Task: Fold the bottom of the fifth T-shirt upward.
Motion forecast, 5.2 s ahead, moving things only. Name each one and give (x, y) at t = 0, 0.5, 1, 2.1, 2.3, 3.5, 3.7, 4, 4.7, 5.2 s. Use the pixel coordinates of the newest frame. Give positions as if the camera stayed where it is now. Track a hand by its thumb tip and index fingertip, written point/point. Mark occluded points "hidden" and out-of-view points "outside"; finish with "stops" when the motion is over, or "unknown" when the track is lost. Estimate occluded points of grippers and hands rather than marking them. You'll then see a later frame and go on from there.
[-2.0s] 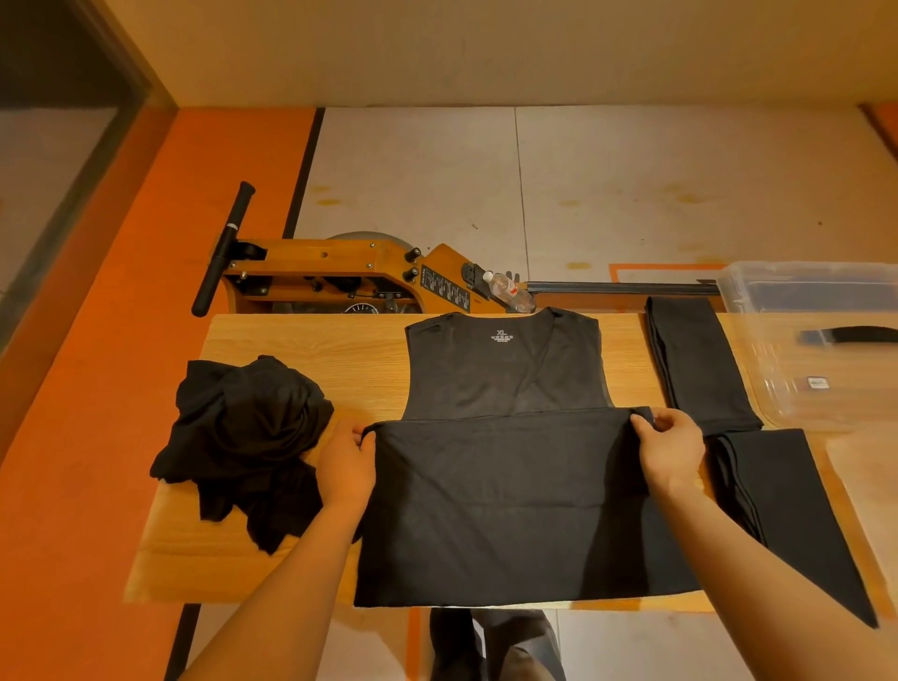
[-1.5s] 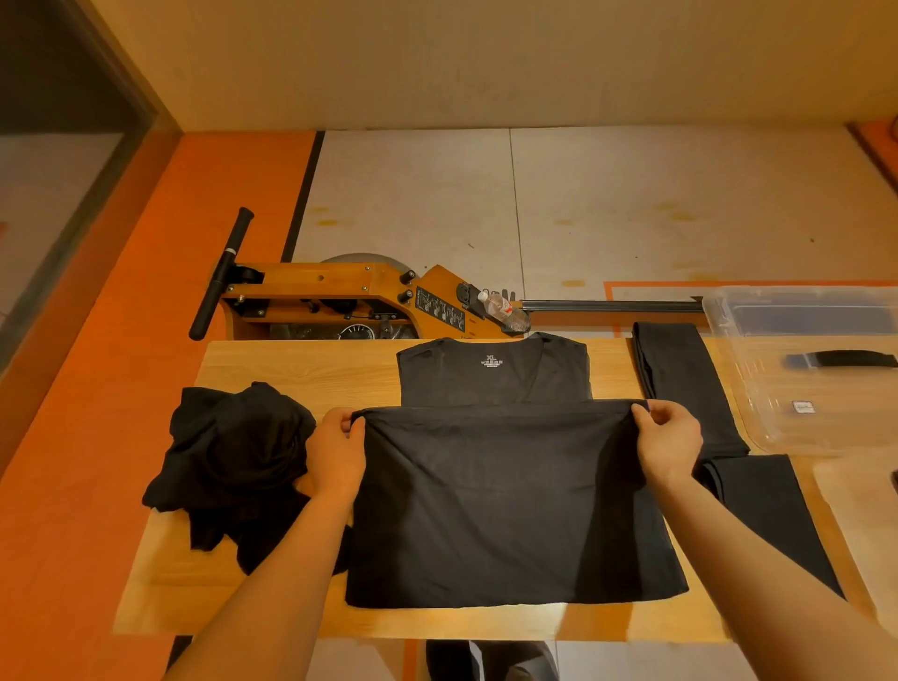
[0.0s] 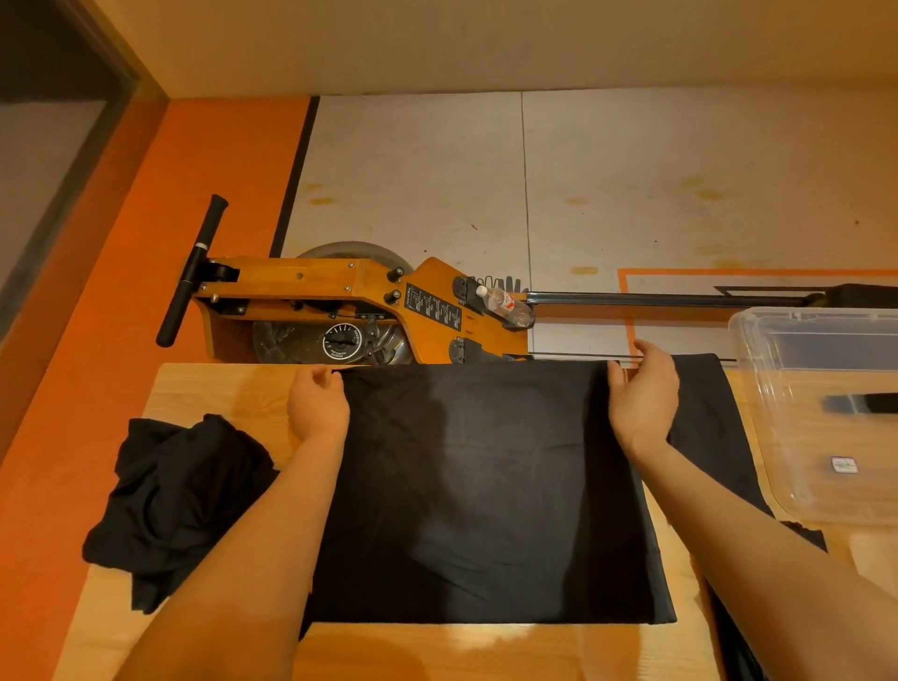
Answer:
black T-shirt: (480, 494) (486, 488) (486, 488) (486, 492) (486, 494) (481, 457) (484, 447) (487, 432) stops
left hand: (331, 375)/(322, 369) (430, 486)/(411, 438) (399, 543)/(373, 496) (339, 660)/(331, 628) (329, 619)/(335, 598) (319, 469)/(333, 467) (331, 430)/(340, 419) (329, 397)/(330, 387) (321, 400)/(322, 395) (338, 400)/(330, 393)
right hand: (615, 363)/(635, 346) (486, 493)/(502, 450) (534, 540)/(557, 491) (655, 610)/(675, 605) (658, 611)/(665, 620) (641, 488)/(636, 483) (639, 445)/(633, 437) (625, 409)/(628, 397) (645, 387)/(638, 384) (621, 388)/(622, 393)

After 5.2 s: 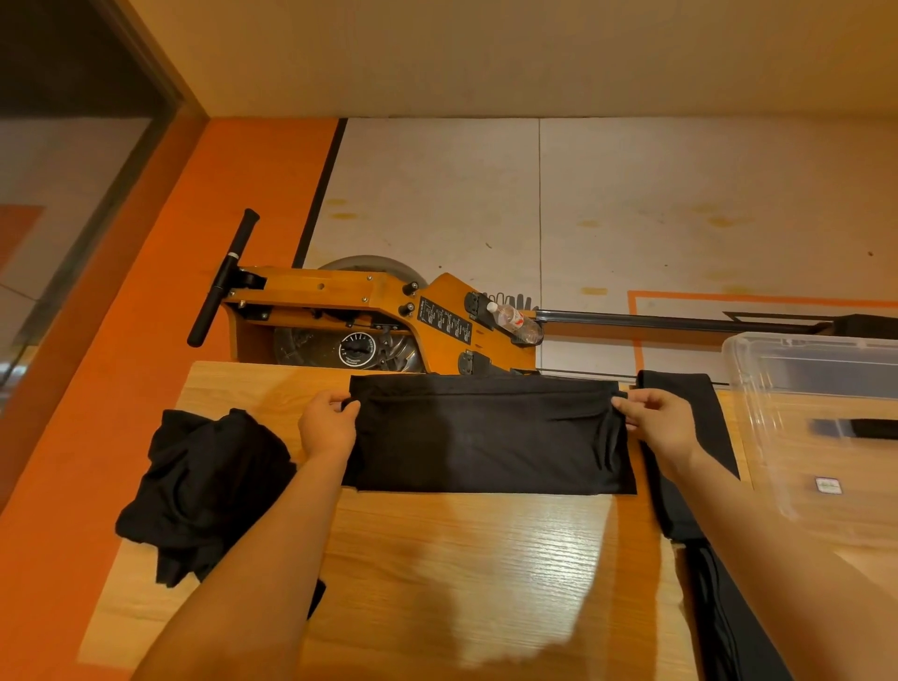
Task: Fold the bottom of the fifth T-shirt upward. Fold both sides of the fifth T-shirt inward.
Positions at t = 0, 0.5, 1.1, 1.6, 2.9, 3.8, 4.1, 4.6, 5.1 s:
black T-shirt: (487, 434) (492, 432) (504, 419) (501, 418) (509, 428) (512, 421) (515, 420) (519, 420) (523, 412)
left hand: (351, 401)/(345, 394) (460, 401)/(456, 393) (507, 444)/(511, 438) (500, 442)/(511, 432) (483, 394)/(482, 385) (474, 374)/(476, 369) (473, 366)/(493, 377) (483, 376)/(490, 376) (479, 367)/(483, 361)
right hand: (615, 402)/(616, 407) (545, 403)/(543, 408) (523, 445)/(523, 443) (517, 444)/(516, 442) (539, 469)/(523, 457) (575, 444)/(569, 452) (577, 449)/(575, 445) (596, 447)/(596, 437) (614, 426)/(613, 411)

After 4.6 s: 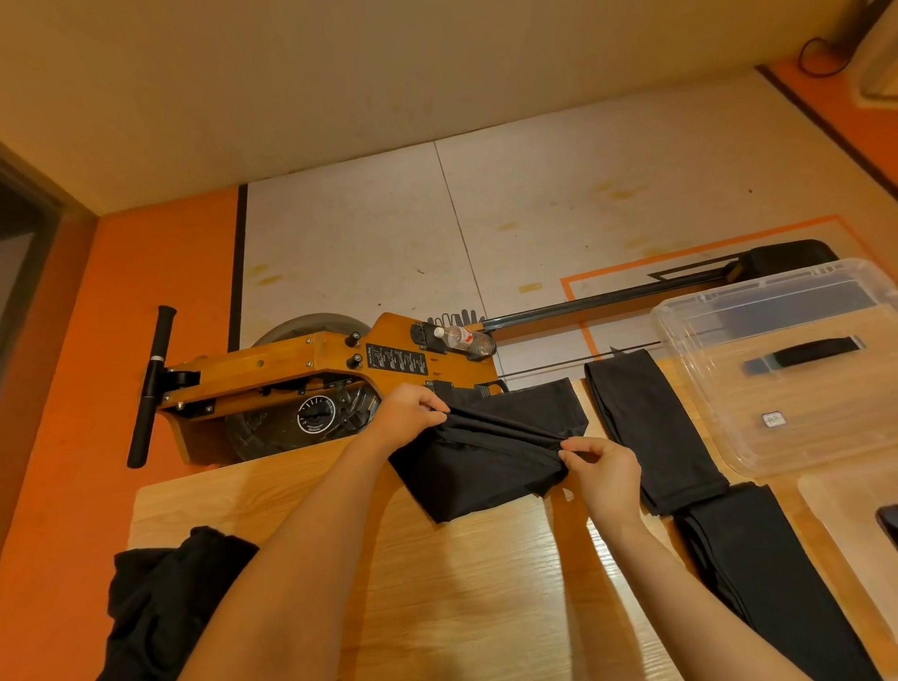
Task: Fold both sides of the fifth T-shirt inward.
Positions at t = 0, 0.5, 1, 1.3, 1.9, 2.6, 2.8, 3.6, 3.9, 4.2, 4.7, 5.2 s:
black T-shirt: (488, 447) (490, 440) (478, 382) (452, 346) (465, 380) (452, 346) (459, 395) (477, 533) (484, 565) (499, 602) (499, 599) (501, 585)
left hand: (442, 414)/(449, 412) (435, 408)/(437, 400) (379, 336)/(382, 326) (347, 292)/(350, 281) (322, 297)/(325, 291) (328, 303)/(328, 290) (347, 365)/(348, 350) (411, 613)/(417, 601) (430, 673)/(437, 665) outside (439, 595)/(426, 541) (464, 549)/(446, 496)
right hand: (566, 451)/(563, 441) (575, 427)/(570, 413) (562, 335)/(550, 322) (565, 272)/(550, 258) (557, 249)/(541, 233) (539, 259)/(537, 227) (541, 317)/(539, 289) (585, 571)/(579, 549) (590, 633)/(576, 603) outside (577, 565)/(579, 542) (533, 484)/(556, 463)

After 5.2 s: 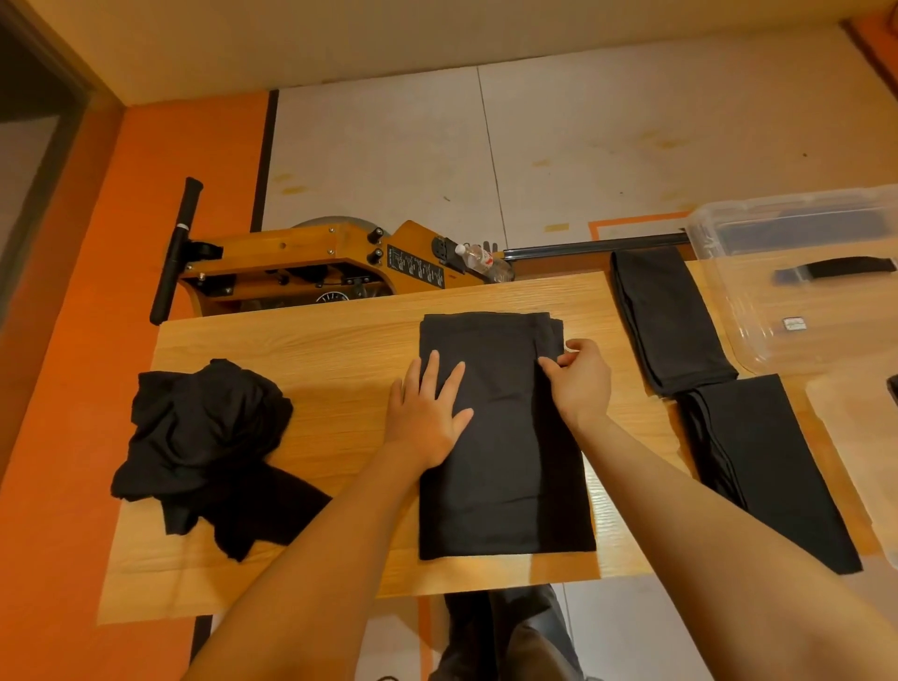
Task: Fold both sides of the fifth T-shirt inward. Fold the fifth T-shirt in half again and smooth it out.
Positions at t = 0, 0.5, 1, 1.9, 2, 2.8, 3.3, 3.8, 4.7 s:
black T-shirt: (501, 433) (503, 429) (505, 431) (505, 431) (505, 431) (509, 434) (509, 432) (510, 411) (516, 395)
left hand: (468, 404)/(457, 357) (471, 392)/(455, 347) (464, 396)/(440, 350) (477, 469)/(452, 418) (480, 474)/(462, 421) (439, 557)/(436, 507) (418, 532)/(424, 533) (434, 453)/(439, 449) (442, 401)/(446, 399)
right hand: (543, 356)/(569, 342) (567, 356)/(586, 334) (523, 410)/(552, 372) (539, 447)/(567, 406) (527, 461)/(549, 418) (554, 567)/(563, 540) (583, 579)/(573, 533) (594, 469)/(588, 453) (590, 420)/(595, 404)

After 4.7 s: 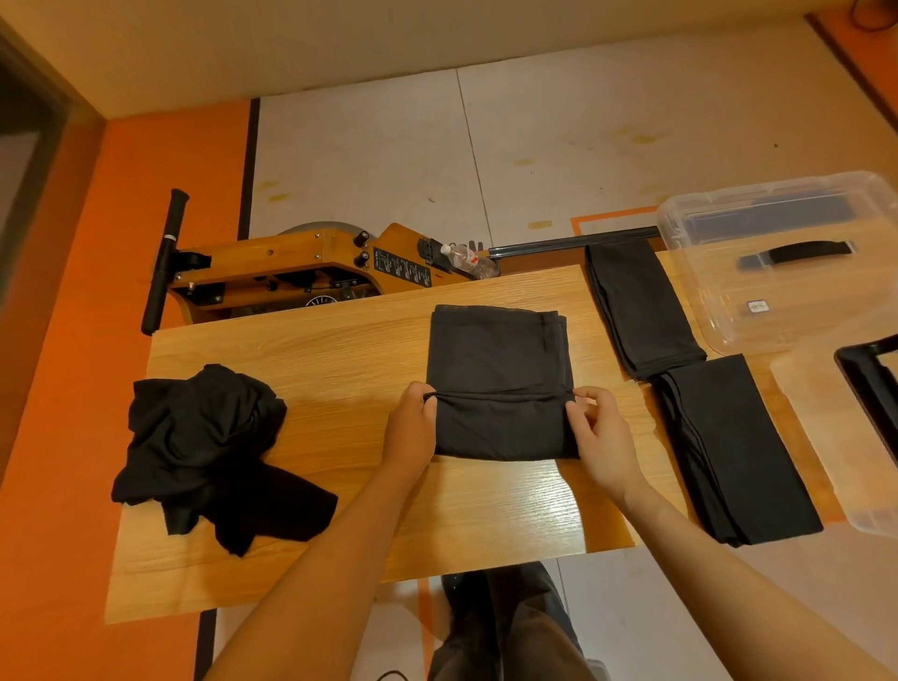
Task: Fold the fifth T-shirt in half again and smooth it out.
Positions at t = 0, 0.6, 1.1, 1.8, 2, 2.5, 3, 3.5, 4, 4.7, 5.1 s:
black T-shirt: (500, 385) (500, 380) (500, 379) (499, 378) (499, 378) (499, 378) (499, 380) (503, 386) (502, 383) (503, 408) (502, 419)
left hand: (429, 394)/(434, 393) (437, 383)/(431, 378) (438, 389)/(430, 393) (449, 427)/(446, 409) (454, 440)/(447, 400) (447, 444)/(444, 391) (444, 348)/(441, 323) (444, 316)/(433, 307) (442, 318)/(439, 308) (431, 400)/(434, 383) (446, 435)/(437, 423)
right hand: (569, 405)/(574, 390) (562, 404)/(570, 380) (561, 403)/(578, 392) (535, 425)/(533, 410) (523, 445)/(534, 406) (541, 444)/(542, 400) (523, 364)/(532, 332) (547, 320)/(567, 309) (556, 326)/(561, 320) (569, 406)/(562, 382) (561, 450)/(561, 443)

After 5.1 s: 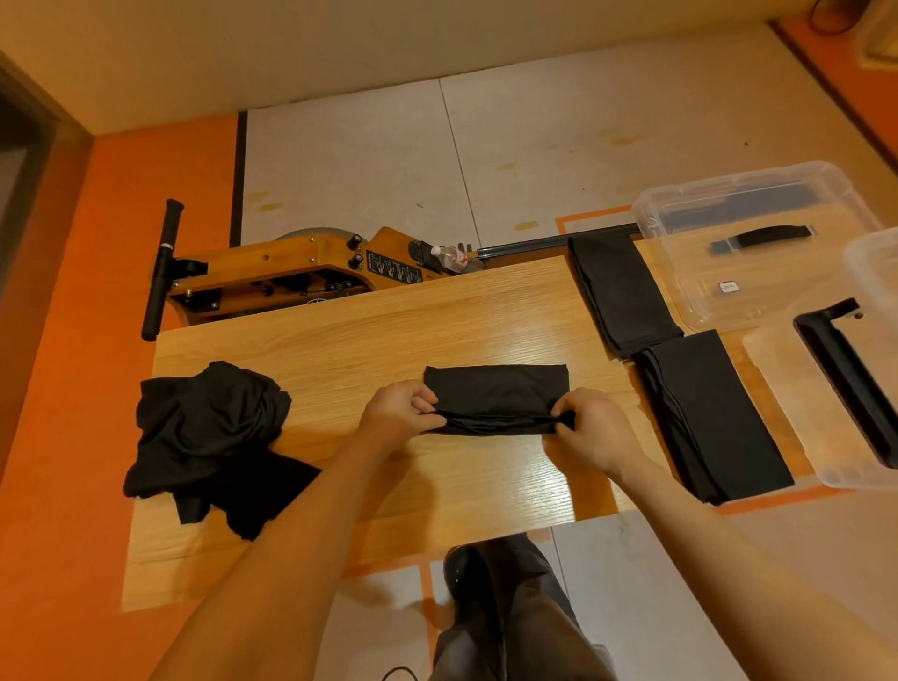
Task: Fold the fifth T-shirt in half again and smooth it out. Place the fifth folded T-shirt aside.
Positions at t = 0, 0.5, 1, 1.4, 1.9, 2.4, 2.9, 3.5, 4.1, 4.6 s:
black T-shirt: (497, 400) (496, 402) (496, 402) (497, 403) (497, 405) (497, 408) (537, 338) (625, 274) (633, 290) (630, 283)
left hand: (445, 417)/(436, 406) (489, 399)/(484, 361) (457, 419)/(440, 378) (441, 381)/(420, 375) (441, 385)/(426, 379) (448, 414)/(448, 393) (485, 329)/(493, 292) (584, 239)/(603, 214) (594, 242)/(626, 231) (594, 239)/(623, 224)
right hand: (553, 425)/(553, 418) (502, 403)/(502, 368) (529, 415)/(543, 380) (552, 381)/(567, 380) (551, 390)/(563, 383) (555, 405)/(545, 388) (583, 368)/(589, 340) (641, 318)/(664, 300) (639, 327)/(668, 319) (629, 320)/(661, 312)

